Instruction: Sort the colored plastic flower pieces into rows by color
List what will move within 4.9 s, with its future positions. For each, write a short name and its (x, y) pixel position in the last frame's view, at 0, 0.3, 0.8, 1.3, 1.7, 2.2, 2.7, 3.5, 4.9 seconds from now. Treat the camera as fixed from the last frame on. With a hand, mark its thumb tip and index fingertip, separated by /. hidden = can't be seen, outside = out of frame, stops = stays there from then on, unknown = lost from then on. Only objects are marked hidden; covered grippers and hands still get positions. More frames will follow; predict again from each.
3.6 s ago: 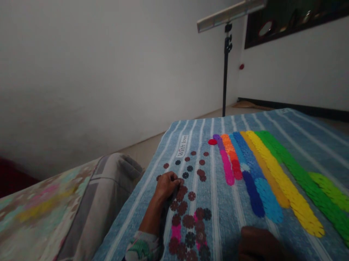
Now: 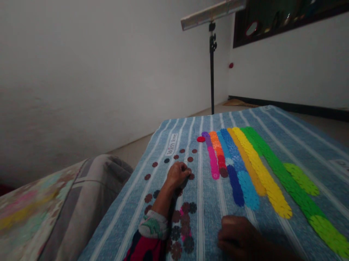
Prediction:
brown plastic flower piece: (191, 176) (191, 176) (192, 179) (193, 178) (212, 176) (225, 175) (227, 178) stops
left hand: (189, 172)/(187, 172) (189, 171)/(185, 170) (192, 177)/(191, 177) (193, 181)/(190, 177) (211, 179)/(209, 177) (221, 173)/(223, 173) (211, 176)/(212, 177) (157, 174)/(158, 177) (154, 177)/(157, 178)
right hand: (218, 244)/(225, 251) (218, 244)/(228, 252) (218, 244)/(228, 254) (217, 245)/(228, 253) (217, 241)/(229, 253) (217, 243)/(227, 253) (218, 242)/(227, 252) (218, 232)/(224, 244) (183, 196)/(182, 199)

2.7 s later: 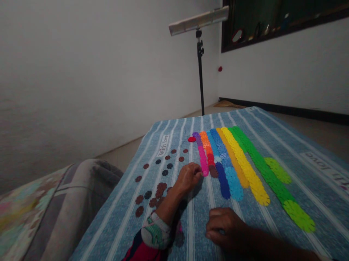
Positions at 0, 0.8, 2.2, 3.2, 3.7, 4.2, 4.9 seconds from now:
brown plastic flower piece: hidden (173, 192) (173, 194) (213, 173) (216, 174) (216, 177) (216, 181)
left hand: (201, 174)/(202, 176) (148, 176)/(149, 179) (145, 179)/(148, 180) (146, 177)/(148, 179) (146, 177)/(148, 179) (146, 179)/(149, 181) (147, 179)/(149, 182)
right hand: (207, 235)/(215, 244) (207, 226)/(213, 237) (174, 196)/(173, 199) (215, 175)/(213, 177) (217, 175)/(216, 176) (188, 186)/(187, 186) (162, 194)/(166, 191)

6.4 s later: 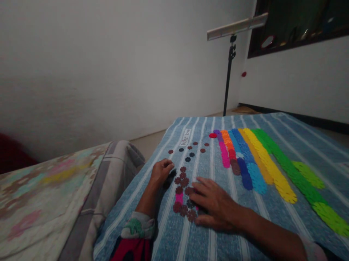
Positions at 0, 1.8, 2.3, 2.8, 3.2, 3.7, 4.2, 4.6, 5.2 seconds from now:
pile of brown, black and pink flower pieces: (187, 197) (209, 173) (216, 178) (217, 170) stops
pink plastic flower piece: hidden (198, 168) (200, 167) (201, 167) (200, 158) (226, 161) (228, 159) (228, 164) (228, 164)
left hand: (173, 165)/(174, 168) (199, 170)/(199, 166) unknown
right hand: (195, 225)/(189, 201) (214, 205)/(211, 194) (212, 210)/(207, 203) (214, 205)/(210, 204) (220, 194)/(213, 194) (277, 143)/(271, 143) (317, 157)/(309, 158) (304, 160)/(300, 161) (302, 162)/(299, 165)

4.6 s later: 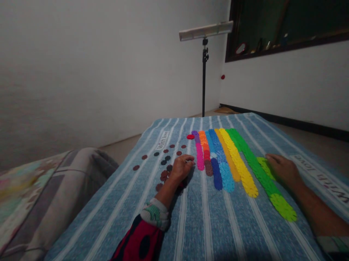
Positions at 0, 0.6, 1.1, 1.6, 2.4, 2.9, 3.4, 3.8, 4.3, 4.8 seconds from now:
pile of brown, black and pink flower pieces: (168, 179) (168, 179) (168, 179) (168, 179) (168, 179) (168, 179) (169, 190) (170, 187) stops
pink plastic flower piece: (179, 188) (179, 188) (179, 189) (179, 182) (202, 168) stops
left hand: (193, 163)/(195, 160) (178, 186)/(180, 187) (181, 190)/(181, 190) (182, 182)/(179, 182) (201, 168)/(204, 171) (184, 166)/(187, 165) (179, 186)/(176, 185) (168, 179)/(171, 179) (178, 182)/(175, 185) (171, 177)/(169, 183)

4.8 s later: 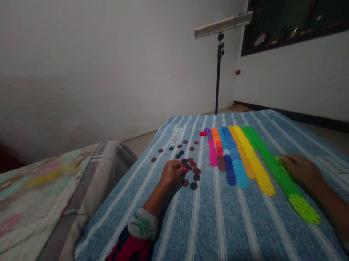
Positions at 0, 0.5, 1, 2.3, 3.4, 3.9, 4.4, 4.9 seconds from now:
pink plastic flower piece: (186, 169) (183, 166) (214, 162) (213, 164) stops
left hand: (184, 169)/(182, 173) (181, 163)/(180, 168) (211, 160)/(211, 163) (212, 170)/(216, 164) (175, 165)/(176, 164) (176, 173)/(176, 171) (178, 174)/(178, 170) (181, 174)/(178, 170)

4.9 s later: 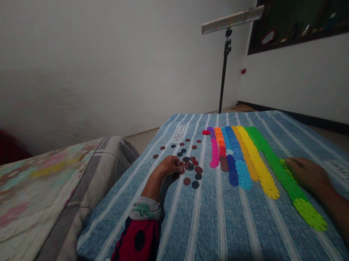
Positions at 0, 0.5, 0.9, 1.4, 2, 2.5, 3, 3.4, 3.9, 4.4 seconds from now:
pink plastic flower piece: (182, 168) (179, 167) (218, 165) (214, 162) stops
left hand: (182, 171)/(179, 168) (180, 168)/(178, 165) (215, 168)/(219, 170) (210, 160)/(215, 160) (180, 166)/(180, 167) (181, 168)/(179, 165) (177, 168)/(175, 164) (175, 168)/(173, 164) (174, 171)/(173, 168) (174, 173)/(174, 171)

